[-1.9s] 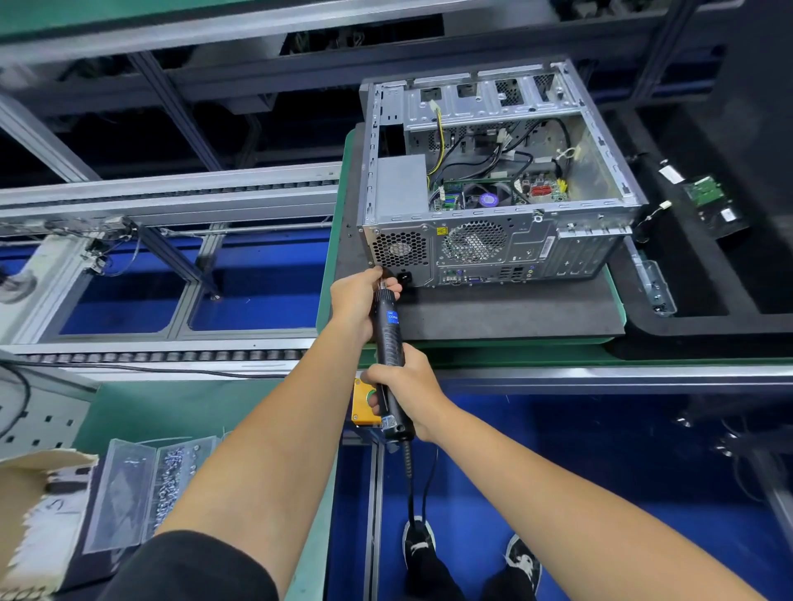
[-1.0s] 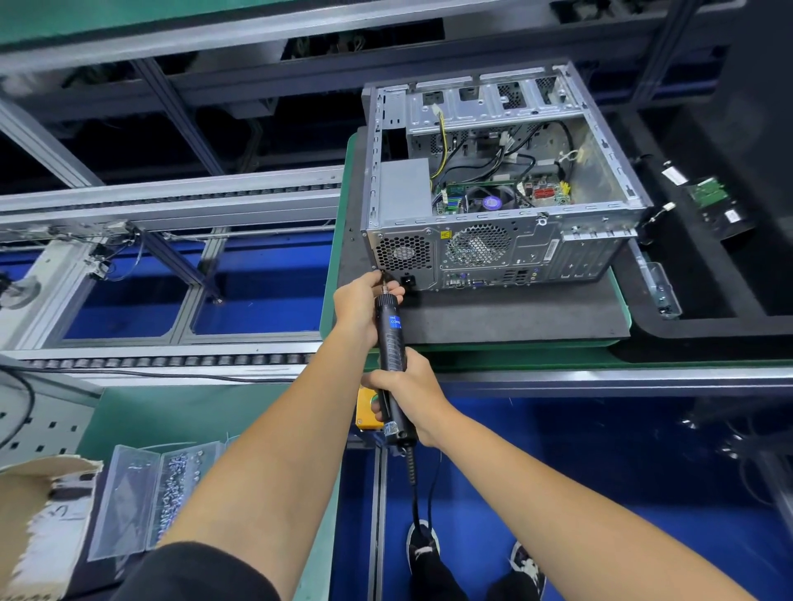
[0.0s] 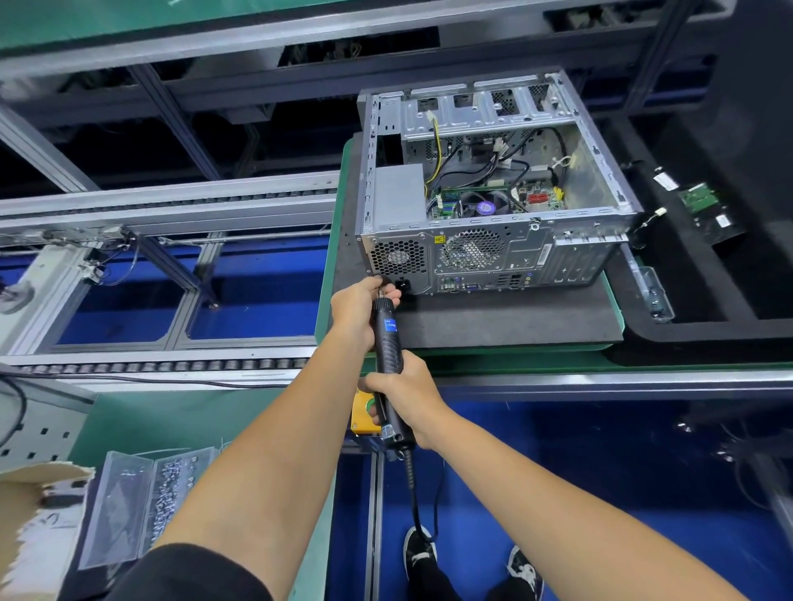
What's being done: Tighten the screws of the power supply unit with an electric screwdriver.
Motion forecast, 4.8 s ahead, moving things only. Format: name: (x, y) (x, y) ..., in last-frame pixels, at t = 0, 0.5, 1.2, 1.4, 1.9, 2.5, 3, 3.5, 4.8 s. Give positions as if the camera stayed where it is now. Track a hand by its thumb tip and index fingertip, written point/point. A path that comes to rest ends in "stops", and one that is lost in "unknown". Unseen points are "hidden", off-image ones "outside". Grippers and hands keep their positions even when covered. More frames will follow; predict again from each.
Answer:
left hand: (384, 281)/(386, 284) (380, 283)/(384, 285) (379, 283)/(378, 283) (328, 252)/(334, 251) (415, 190)/(404, 169) (413, 190)/(402, 166) (409, 190)/(400, 169) (373, 291)/(377, 297) (379, 286)/(382, 286)

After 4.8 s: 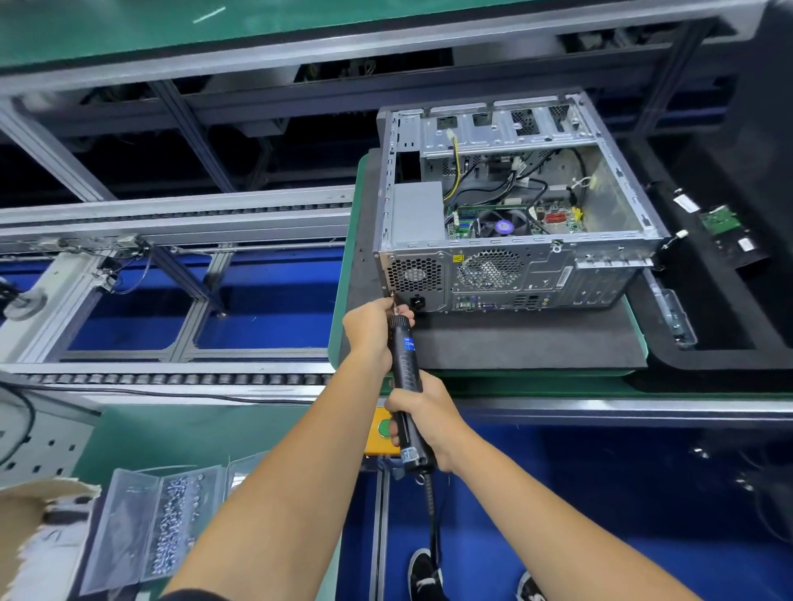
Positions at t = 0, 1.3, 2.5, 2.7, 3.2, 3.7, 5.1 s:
black electric screwdriver: (408, 389) (394, 389) (400, 387) (400, 386) (399, 387) (408, 384) (441, 392)
left hand: (396, 305)/(399, 305) (421, 191)/(413, 179) (422, 191)/(411, 178) (422, 191)/(411, 177) (422, 191)/(411, 173) (336, 224)/(345, 232) (425, 310)/(427, 313)
right hand: (385, 407)/(390, 389) (368, 400)/(383, 388) (378, 397)/(390, 387) (380, 400)/(389, 388) (377, 395)/(390, 387) (380, 398)/(400, 387) (414, 407)/(430, 393)

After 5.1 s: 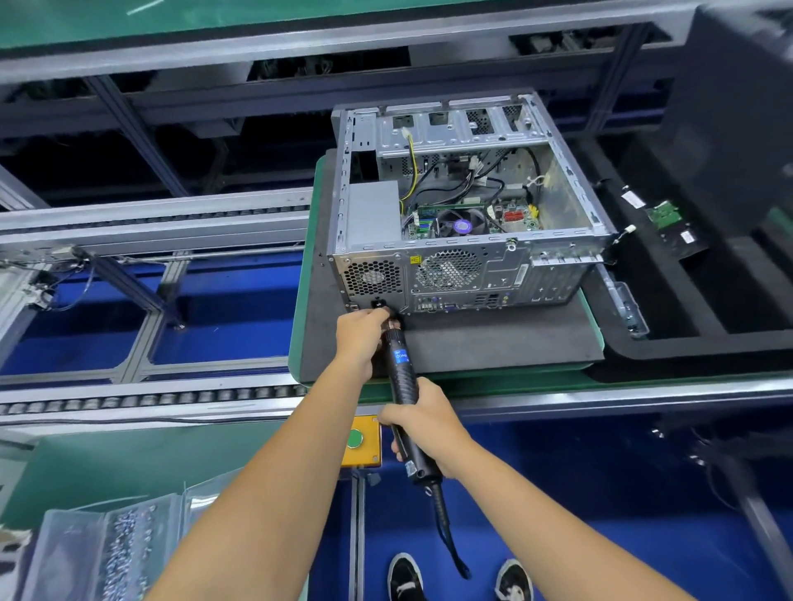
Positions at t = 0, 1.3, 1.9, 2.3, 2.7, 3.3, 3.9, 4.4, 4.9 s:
black electric screwdriver: (406, 399) (425, 410) (428, 403) (432, 401) (440, 397) (436, 399) (436, 403) (440, 404) (459, 403)
left hand: (388, 315)/(390, 318) (390, 326)/(401, 325) (394, 319)/(398, 322) (405, 319)/(406, 326) (402, 321)/(399, 324) (394, 333)/(400, 334) (397, 327)/(406, 343) (393, 329)/(403, 329) (385, 313)/(387, 328)
right hand: (379, 416)/(396, 400) (400, 424)/(415, 408) (405, 417)/(419, 400) (412, 420)/(428, 404) (421, 419)/(437, 400) (417, 418)/(431, 402) (415, 419)/(431, 403) (419, 423)/(434, 406) (439, 421)/(455, 404)

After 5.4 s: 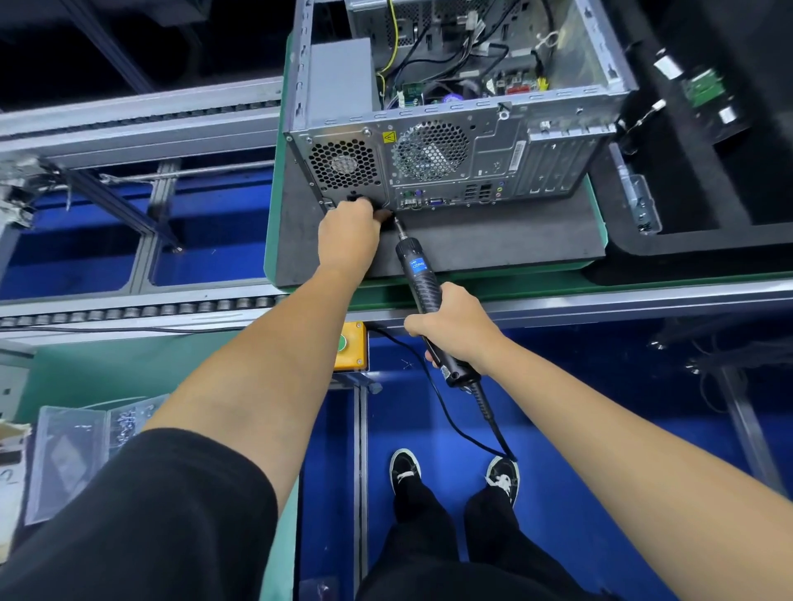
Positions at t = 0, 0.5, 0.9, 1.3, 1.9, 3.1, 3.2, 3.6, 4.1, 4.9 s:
black electric screwdriver: (431, 307) (421, 305) (413, 300) (409, 301) (408, 299) (404, 298) (404, 298) (408, 297) (415, 310) (412, 311)
left hand: (381, 205)/(360, 219) (362, 213)/(350, 222) (364, 218)/(356, 222) (376, 220)/(380, 217) (376, 218)/(381, 217) (371, 215)/(376, 216) (370, 216)/(376, 217) (373, 214)/(376, 218) (372, 216)/(375, 219) (339, 221)/(344, 222)
right hand: (409, 326)/(427, 310) (399, 325)/(417, 307) (391, 319)/(408, 302) (386, 317)/(403, 303) (385, 315)/(399, 303) (379, 314)/(395, 299) (381, 315)/(396, 301) (383, 313)/(397, 299) (388, 327)/(405, 311) (389, 330)/(406, 313)

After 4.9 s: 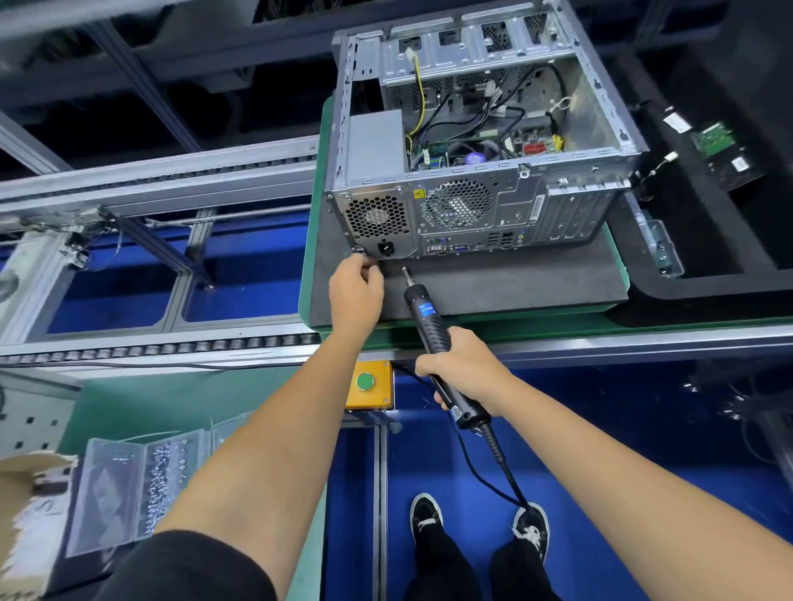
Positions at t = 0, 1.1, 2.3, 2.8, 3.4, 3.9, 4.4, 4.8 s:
black electric screwdriver: (440, 352) (399, 348) (400, 347) (399, 339) (397, 333) (400, 338) (400, 340) (390, 343)
left hand: (370, 266)/(375, 267) (359, 263)/(368, 274) (360, 257)/(366, 265) (348, 235)/(336, 242) (350, 238)/(344, 241) (348, 236)/(343, 244) (346, 238)/(340, 245) (345, 252)/(344, 262)
right hand: (418, 370)/(434, 353) (375, 369)/(391, 348) (376, 368)/(394, 347) (375, 357)/(392, 339) (373, 355)/(391, 335) (376, 361)/(395, 341) (377, 361)/(394, 341) (366, 362)/(385, 343)

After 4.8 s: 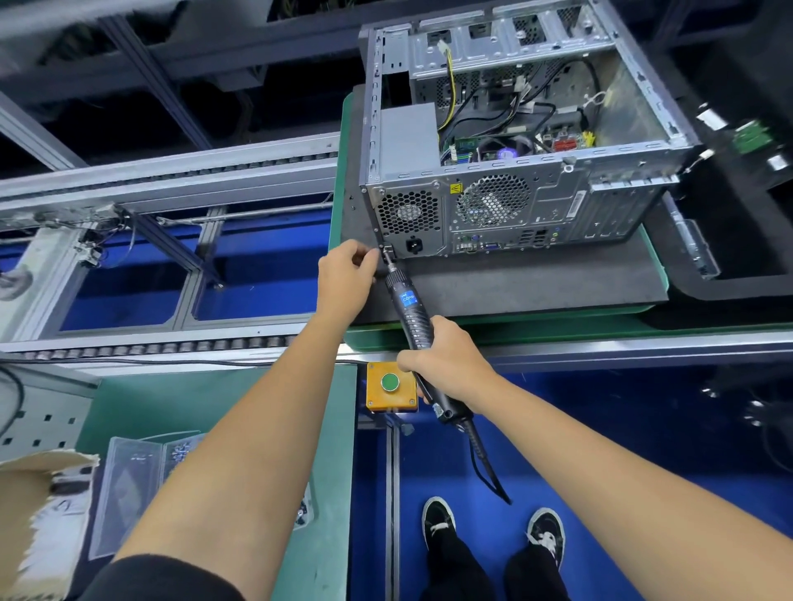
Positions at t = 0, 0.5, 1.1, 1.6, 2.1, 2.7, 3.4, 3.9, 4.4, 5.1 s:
black electric screwdriver: (424, 342) (451, 335) (444, 336) (443, 340) (477, 347) (472, 342) stops
left hand: (374, 249)/(372, 259) (379, 230)/(362, 242) (379, 234)/(369, 244) (394, 246)/(382, 265) (428, 267)/(420, 275) (427, 258)/(427, 261) (431, 253)/(434, 257) (430, 250)/(429, 260) (429, 250)/(427, 259) (430, 253)/(433, 264)
right hand: (398, 362)/(418, 342) (430, 354)/(447, 336) (421, 354)/(439, 336) (420, 359)/(438, 341) (451, 360)/(468, 345) (447, 356)/(464, 341) (442, 356)/(460, 340) stops

